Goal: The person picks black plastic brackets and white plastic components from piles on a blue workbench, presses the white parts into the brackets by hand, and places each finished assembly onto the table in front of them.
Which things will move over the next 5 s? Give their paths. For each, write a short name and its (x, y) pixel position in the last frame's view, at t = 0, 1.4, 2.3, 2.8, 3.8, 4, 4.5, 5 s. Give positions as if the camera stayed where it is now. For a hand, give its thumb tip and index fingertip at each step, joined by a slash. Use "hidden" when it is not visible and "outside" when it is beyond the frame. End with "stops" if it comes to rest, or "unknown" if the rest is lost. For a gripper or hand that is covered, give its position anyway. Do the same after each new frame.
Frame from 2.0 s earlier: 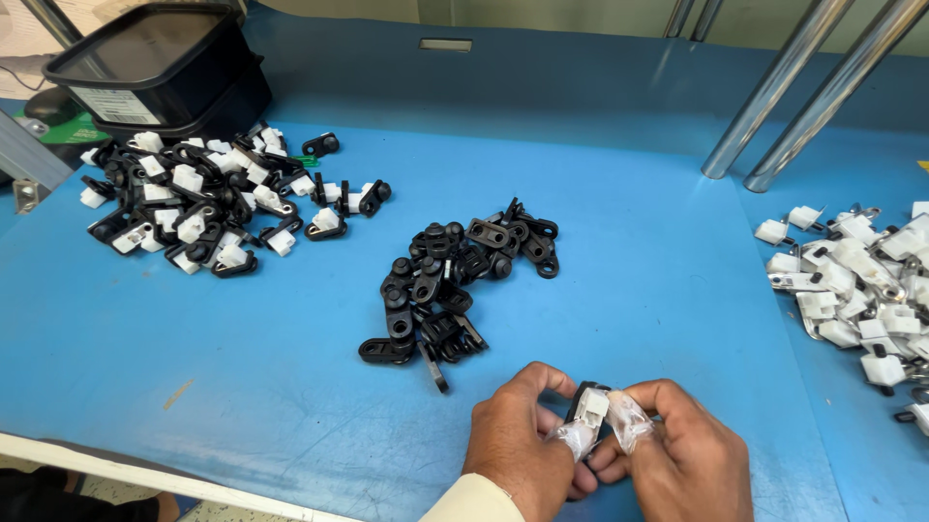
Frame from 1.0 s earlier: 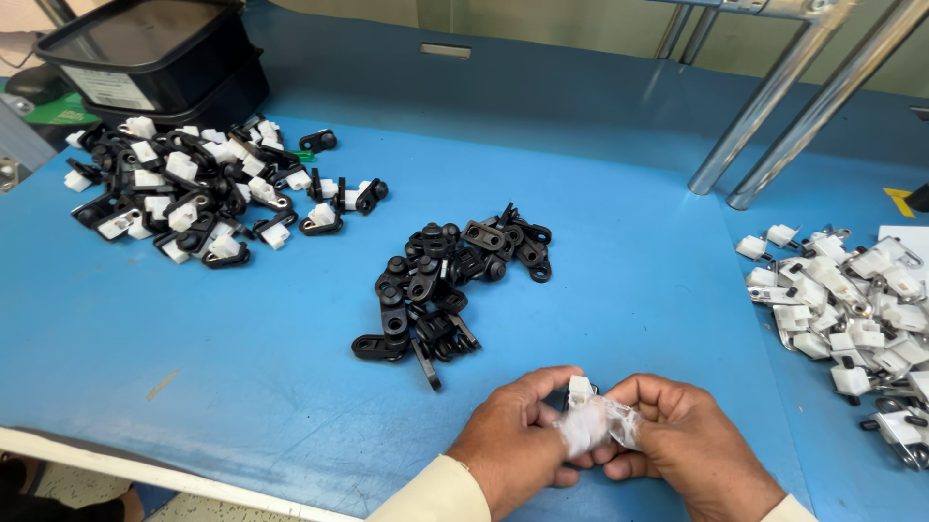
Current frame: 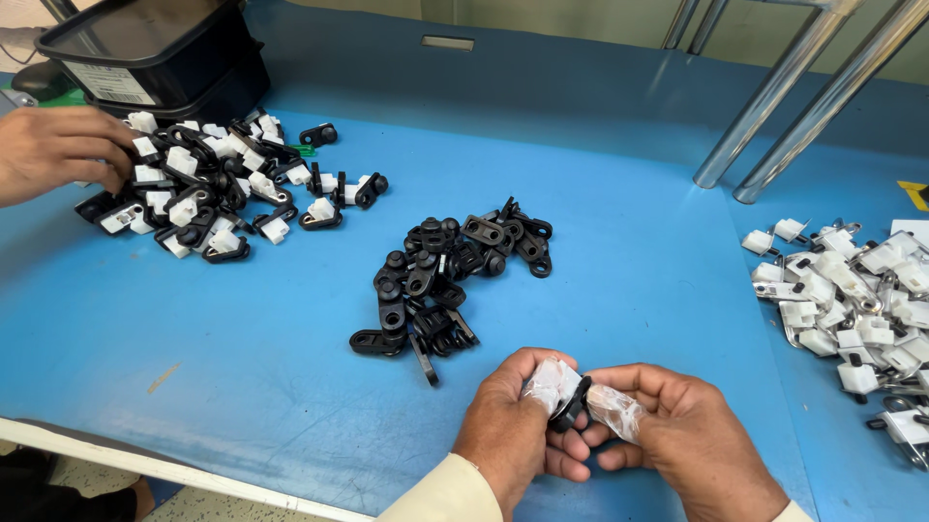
black bracket with white insert assembly: (569, 402) (584, 384) (601, 390) (597, 392) (603, 403) (602, 397) (586, 381) (590, 392)
left hand: (553, 381)/(575, 371) (574, 401)/(592, 368) (577, 407)/(605, 376) (601, 400)/(608, 381) (581, 409)/(603, 395) (576, 409)/(596, 386) (580, 389)/(578, 378) (596, 395)/(590, 372)
right hand: (611, 408)/(596, 382) (625, 406)/(615, 403) (637, 390)/(639, 380) (641, 390)/(641, 384) (638, 398)/(654, 384) (627, 410)/(651, 388) (625, 409)/(647, 376) (627, 387)/(633, 371)

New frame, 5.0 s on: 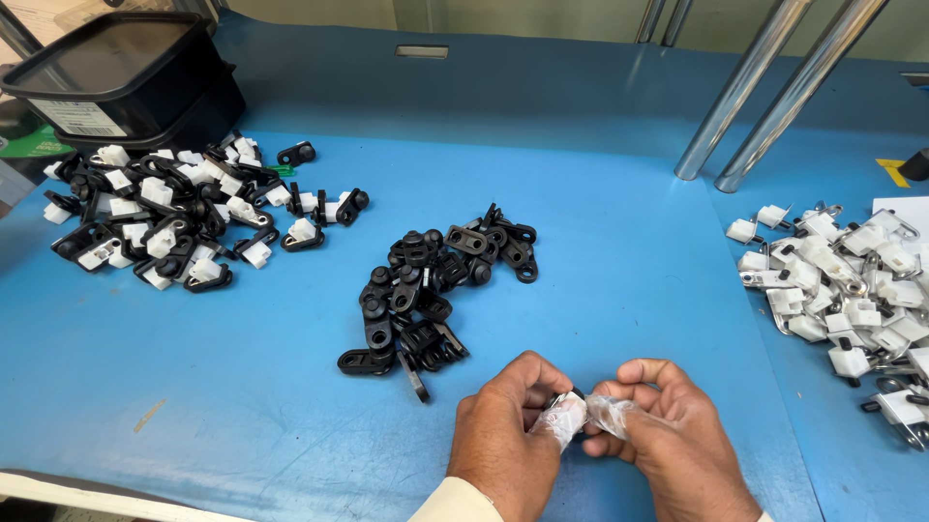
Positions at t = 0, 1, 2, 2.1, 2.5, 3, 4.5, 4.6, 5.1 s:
black bracket with white insert assembly: (572, 406) (574, 412) (589, 402) (591, 398) (601, 407) (615, 384) (638, 397) (637, 397) (649, 400)
left hand: (576, 411)/(569, 387) (565, 416)/(566, 380) (581, 401)/(570, 381) (580, 403)/(574, 376) (587, 403)/(596, 376) (602, 376)/(603, 369) (622, 422)/(616, 404) (625, 414)/(614, 403) (646, 410)/(634, 411)
right hand: (611, 398)/(616, 379) (632, 410)/(639, 391) (633, 433)/(637, 399) (635, 429)/(636, 402) (646, 427)/(639, 406) (657, 420)/(640, 397) (655, 404)/(642, 417) (651, 406)/(637, 416) (664, 394)/(650, 418)

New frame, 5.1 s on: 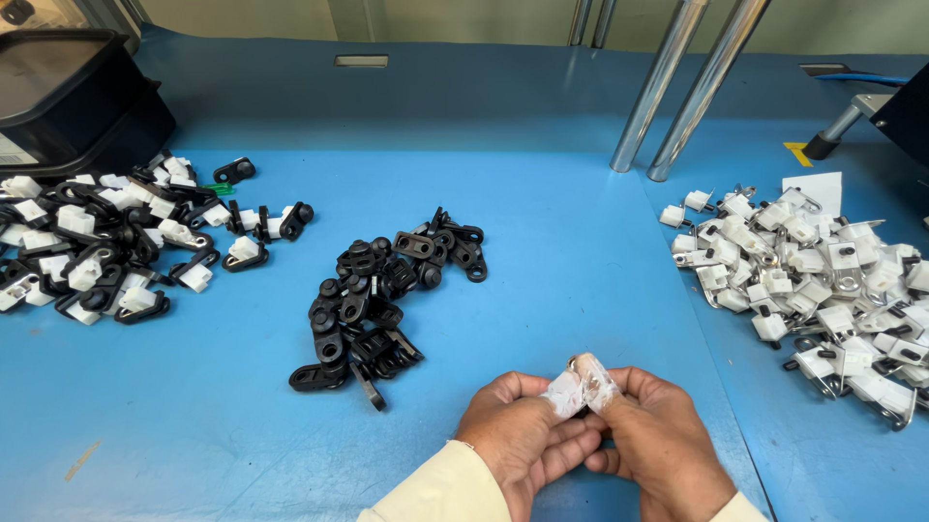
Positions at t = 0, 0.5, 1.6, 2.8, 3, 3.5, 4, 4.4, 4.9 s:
black bracket with white insert assembly: (578, 380) (586, 388) (590, 387) (600, 399) (601, 399) (605, 435) (629, 417) (622, 412) (628, 378)
left hand: (573, 390)/(564, 392) (582, 410)/(583, 377) (599, 414)/(599, 383) (603, 424)/(591, 380) (601, 426)/(598, 388) (629, 458)/(594, 431) (618, 442)/(611, 395) (626, 428)/(611, 402) (615, 366)/(599, 382)
right hand: (593, 373)/(582, 397) (617, 385)/(591, 389) (620, 389)/(611, 389) (650, 410)/(640, 385) (636, 405)/(629, 382) (641, 422)/(628, 415) (673, 407)/(653, 392) (656, 411)/(639, 389) (676, 348)/(641, 374)

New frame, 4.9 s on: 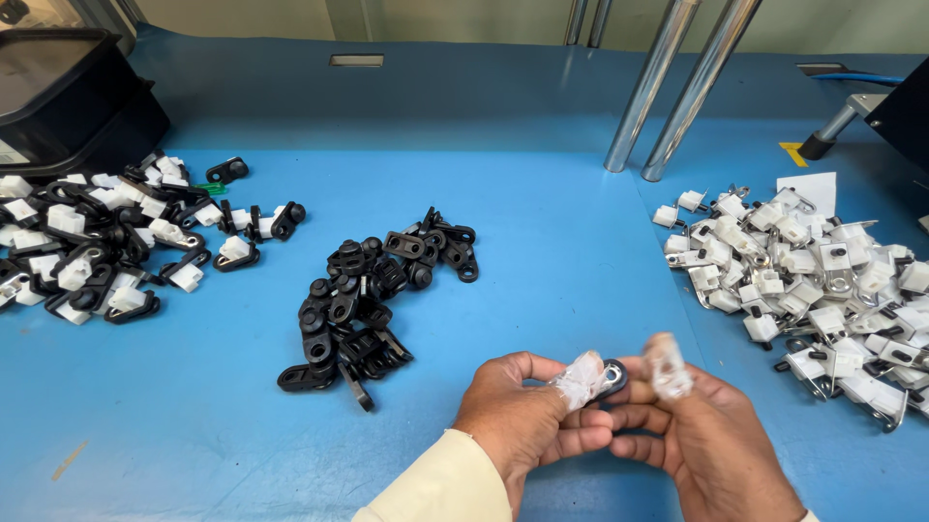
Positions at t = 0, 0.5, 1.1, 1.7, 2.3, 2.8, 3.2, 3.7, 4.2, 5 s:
black bracket with white insert assembly: (601, 380) (608, 384) (584, 367) (581, 355) (554, 354) (475, 292) (119, 200) (134, 195) stops
black plastic bracket: hidden hidden hidden hidden hidden hidden hidden hidden (318, 233) (448, 445)
left hand: (592, 368)/(577, 384) (595, 376)/(576, 376) (576, 381)/(562, 353) (557, 383)/(550, 348) (518, 386)/(527, 370) (397, 339)/(394, 308) (67, 215)/(41, 185) (251, 227)/(254, 215) (315, 233)/(303, 215) (426, 421)/(434, 406)
right hand: (656, 350)/(621, 376) (636, 343)/(619, 368) (614, 378)/(605, 350) (606, 360)/(589, 357) (573, 361)/(555, 376) (498, 402)/(491, 371) (482, 423)/(475, 408) (454, 421)/(451, 404) (507, 394)/(497, 376) (657, 226)/(644, 204)

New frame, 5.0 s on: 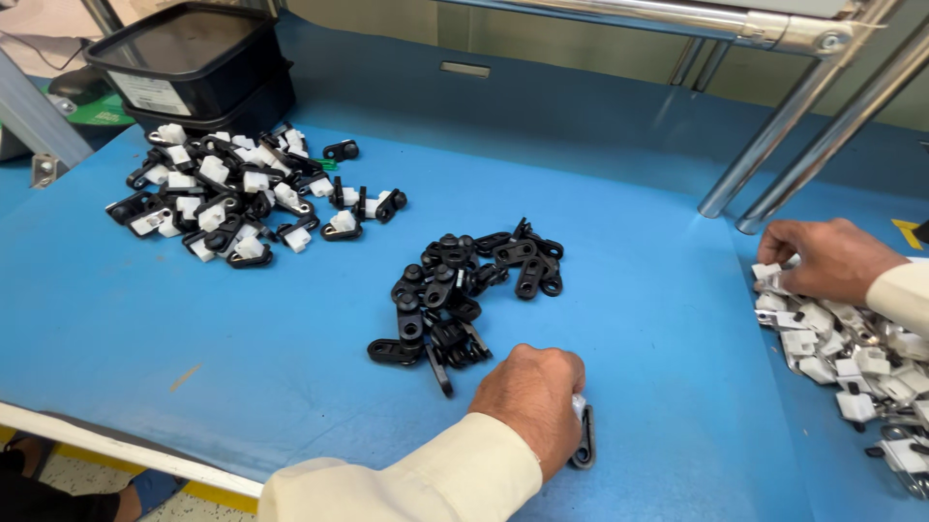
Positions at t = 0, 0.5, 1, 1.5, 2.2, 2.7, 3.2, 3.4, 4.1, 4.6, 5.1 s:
black plastic bracket: (584, 436) (624, 457) (658, 487) (718, 427) (687, 424) (676, 407) (665, 406) (677, 409) (682, 418) (686, 428) hidden
white plastic component with metal tab: (766, 274) (697, 389) (688, 392) (700, 400) (652, 403) (636, 412) (637, 401) (641, 399) (647, 399) (645, 398) (653, 400)
left hand: (566, 410)/(570, 398) (607, 432)/(598, 424) (638, 464)/(631, 456) (701, 400)/(687, 410) (665, 401)/(652, 399) (656, 399)/(654, 392) (655, 410)/(664, 386) (664, 425)/(669, 391) (689, 432)/(676, 410) (672, 422)/(669, 407) (702, 422)/(681, 416)
right hand: (782, 277)/(770, 253) (730, 410)/(730, 365) (747, 426)/(757, 396) (780, 434)/(775, 398) (694, 411)/(707, 380) (691, 432)/(676, 389) (692, 416)/(682, 375) (706, 407)/(689, 372) (717, 418)/(694, 390) (714, 415)/(690, 387) (712, 412)/(696, 385)

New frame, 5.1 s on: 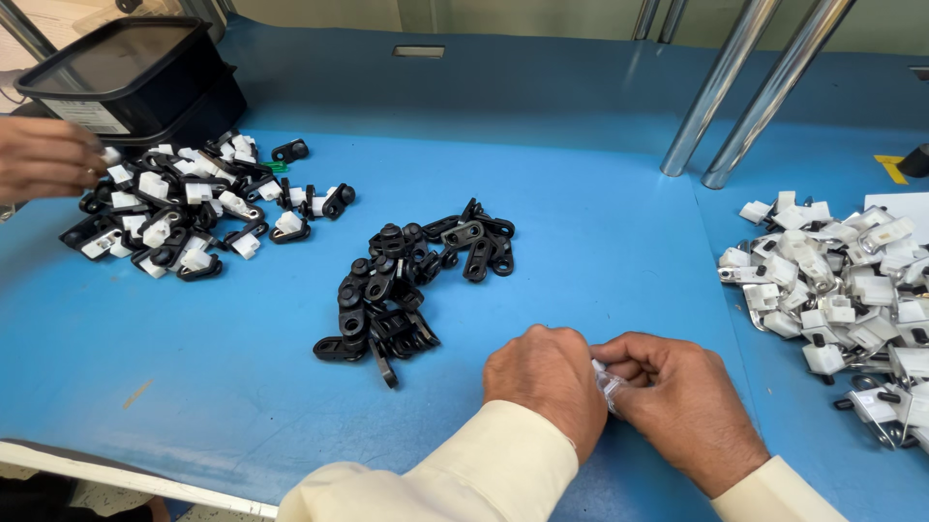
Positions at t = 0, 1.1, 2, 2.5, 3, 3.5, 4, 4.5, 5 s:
black plastic bracket: hidden (569, 379) (547, 381) (557, 384) (538, 379) (492, 386) (555, 379) (558, 397) (558, 386)
white plastic component with metal tab: (599, 373) (580, 376) (548, 371) (548, 378) (542, 375) (497, 379) (556, 373) (563, 391) (558, 384)
left hand: (585, 396)/(566, 392) (564, 420)/(559, 403) (525, 412)/(538, 359) (531, 429)/(547, 364) (519, 417)/(536, 362) (487, 414)/(504, 356) (555, 410)/(552, 363) (560, 436)/(569, 376) (556, 417)/(563, 370)
right hand: (606, 384)/(594, 357) (600, 361)/(587, 369) (577, 380)/(573, 395) (570, 386)/(566, 401) (576, 375)/(546, 386) (627, 361)/(603, 371) (585, 389)/(570, 395) (593, 406)/(583, 411) (616, 447)/(589, 392)

